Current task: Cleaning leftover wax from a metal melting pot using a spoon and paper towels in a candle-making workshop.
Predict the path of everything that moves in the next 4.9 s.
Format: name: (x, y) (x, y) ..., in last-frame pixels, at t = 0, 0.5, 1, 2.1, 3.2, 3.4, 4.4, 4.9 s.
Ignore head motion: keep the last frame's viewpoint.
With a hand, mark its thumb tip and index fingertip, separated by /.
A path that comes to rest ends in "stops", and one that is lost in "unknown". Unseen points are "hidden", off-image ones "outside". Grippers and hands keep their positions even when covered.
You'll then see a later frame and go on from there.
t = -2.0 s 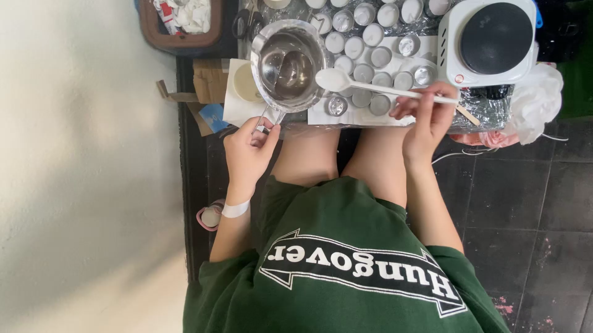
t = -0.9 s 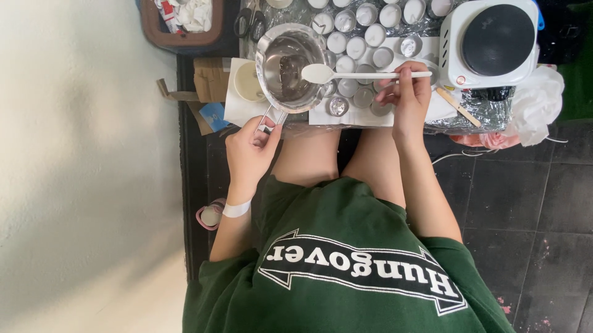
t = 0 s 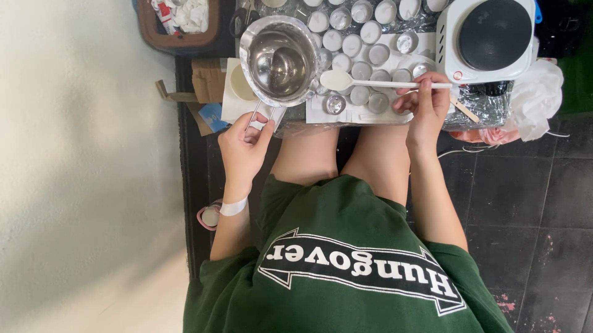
metal melting pot: (280, 60) (276, 59) (277, 59) (295, 66) (296, 69) (293, 68) (280, 60) (281, 59)
long white plastic spoon: (384, 84) (385, 87) (371, 94) (354, 80) (379, 77) (385, 75) (378, 90) (373, 98)
right hand: (430, 79)/(422, 81) (424, 83)/(418, 84) (397, 99)/(395, 97) (385, 74)/(381, 74) (427, 72)/(419, 73) (434, 71)/(425, 73) (410, 94)/(406, 91) (398, 104)/(398, 101)

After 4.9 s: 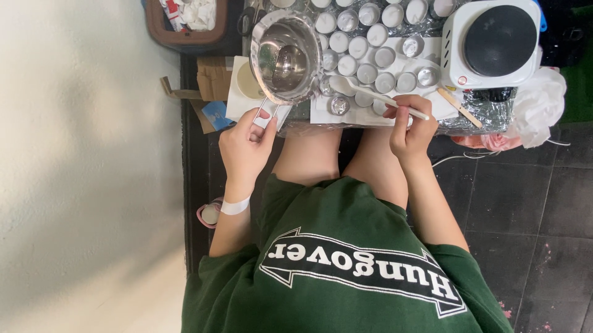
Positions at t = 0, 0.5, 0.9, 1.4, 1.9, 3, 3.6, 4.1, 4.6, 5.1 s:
metal melting pot: (286, 56) (281, 53) (299, 53) (306, 48) (298, 50) (279, 40) (274, 39) (276, 38) (278, 38) (289, 43)
long white plastic spoon: (377, 97) (404, 75) (472, 73) (393, 72) (358, 59) (383, 50) (389, 56) (383, 60) (386, 60) (378, 56)
left hand: (274, 120)/(265, 115) (272, 119)/(263, 117) (284, 121)/(277, 119) (289, 115)/(281, 113) (281, 116)/(272, 113) (273, 105)/(265, 103) (270, 104)/(262, 102) (271, 104)/(263, 103) (273, 105)/(265, 103) (279, 108)/(270, 105)
right hand: (403, 104)/(402, 101) (457, 77)/(446, 77) (533, 92)/(517, 91) (430, 74)/(427, 74) (392, 48)/(387, 48) (430, 44)/(421, 45) (431, 50)/(425, 51) (410, 63)/(407, 59) (414, 64)/(413, 60) (417, 56)/(413, 52)

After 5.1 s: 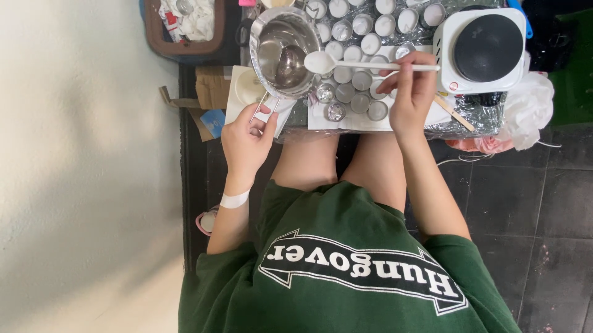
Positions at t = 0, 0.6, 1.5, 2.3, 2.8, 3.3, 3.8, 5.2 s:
metal melting pot: (284, 53) (298, 57) (285, 51) (268, 44) (268, 45) (274, 47) (347, 51) (400, 45)
long white plastic spoon: (371, 65) (350, 72) (369, 66) (378, 67) (369, 74) (407, 79) (477, 105) (435, 80)
left hand: (276, 116)/(267, 112) (282, 117)/(274, 115) (277, 112)/(268, 109) (265, 106)/(257, 106) (266, 109)/(258, 109) (269, 114)/(263, 112) (320, 115)/(314, 109) (361, 101)/(355, 95)
right hand: (408, 64)/(404, 61) (382, 63)/(377, 65) (411, 60)/(403, 61) (415, 62)/(409, 62) (392, 81)/(390, 79) (448, 96)/(440, 93) (519, 133)/(515, 128) (483, 85)/(473, 85)

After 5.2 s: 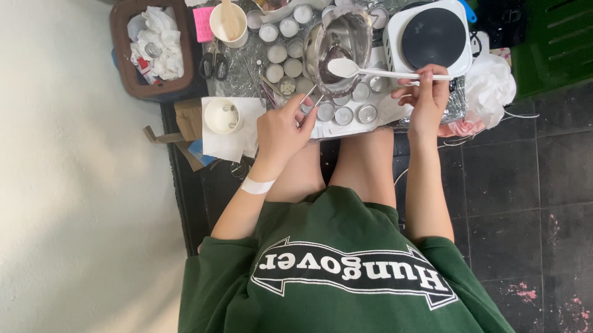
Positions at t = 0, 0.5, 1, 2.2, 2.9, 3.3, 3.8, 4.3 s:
metal melting pot: (337, 52) (337, 40) (328, 33) (316, 37) (331, 44) (333, 45) (333, 42) (318, 38)
long white plastic spoon: (387, 74) (400, 65) (413, 64) (401, 71) (392, 67) (379, 73) (380, 73) (403, 66)
left hand: (315, 109)/(309, 105) (318, 97)/(310, 94) (313, 90)/(306, 88) (305, 95)/(297, 93) (312, 100)/(305, 96) (312, 101)/(307, 99) (314, 99)/(306, 96) (306, 95)/(297, 91)
right hand: (431, 70)/(423, 72) (442, 68)/(433, 68) (455, 69)/(446, 69) (421, 79)/(421, 78) (426, 71)/(424, 69) (410, 71)/(407, 71) (416, 75)/(411, 75) (441, 73)/(435, 72)

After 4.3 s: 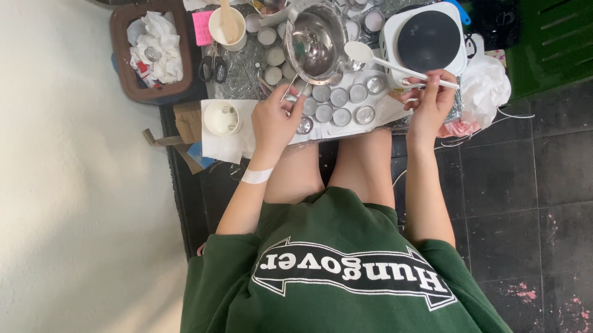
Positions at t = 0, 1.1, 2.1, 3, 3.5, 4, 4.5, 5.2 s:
metal melting pot: (316, 42) (314, 46) (347, 61) (354, 60) (348, 57) (346, 59) stops
long white plastic spoon: (400, 68) (396, 76) (400, 81) (411, 89) (434, 96) (436, 99) (434, 98) (424, 98)
left hand: (304, 98)/(296, 95) (301, 101)/(293, 98) (322, 112)/(317, 106) (328, 112)/(322, 106) (322, 110)/(317, 107) stops
right hand: (438, 76)/(431, 74) (415, 87)/(416, 83) (430, 84)/(424, 83) (452, 94)/(443, 93) (475, 104)/(468, 102) (471, 106)/(467, 104) (467, 104)/(462, 103) (444, 106)/(443, 104)

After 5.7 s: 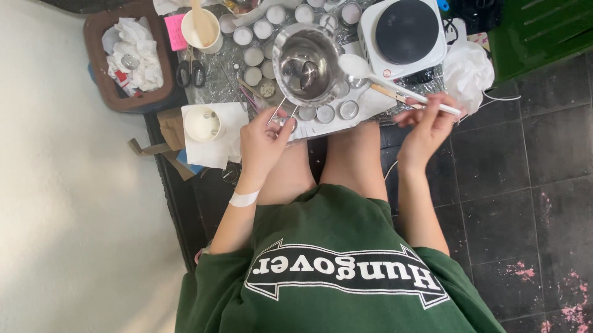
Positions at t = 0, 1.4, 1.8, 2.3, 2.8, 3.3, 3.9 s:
metal melting pot: (307, 65) (276, 91) (275, 92) (273, 92) (273, 92) (303, 87) (306, 87)
long white plastic spoon: (398, 90) (303, 113) (303, 113) (303, 113) (303, 113) (335, 109) (358, 109)
left hand: (293, 121)/(284, 117) (270, 153)/(265, 149) (270, 154)/(265, 150) (268, 154)/(263, 149) (268, 153)/(262, 148) (291, 147)/(285, 142) (288, 146)/(281, 140)
right hand: (437, 99)/(429, 97) (391, 79)/(466, 43) (392, 82)/(462, 51) (373, 98)/(371, 84) (377, 101)/(374, 89) (360, 121)/(349, 117) (384, 117)/(377, 116)

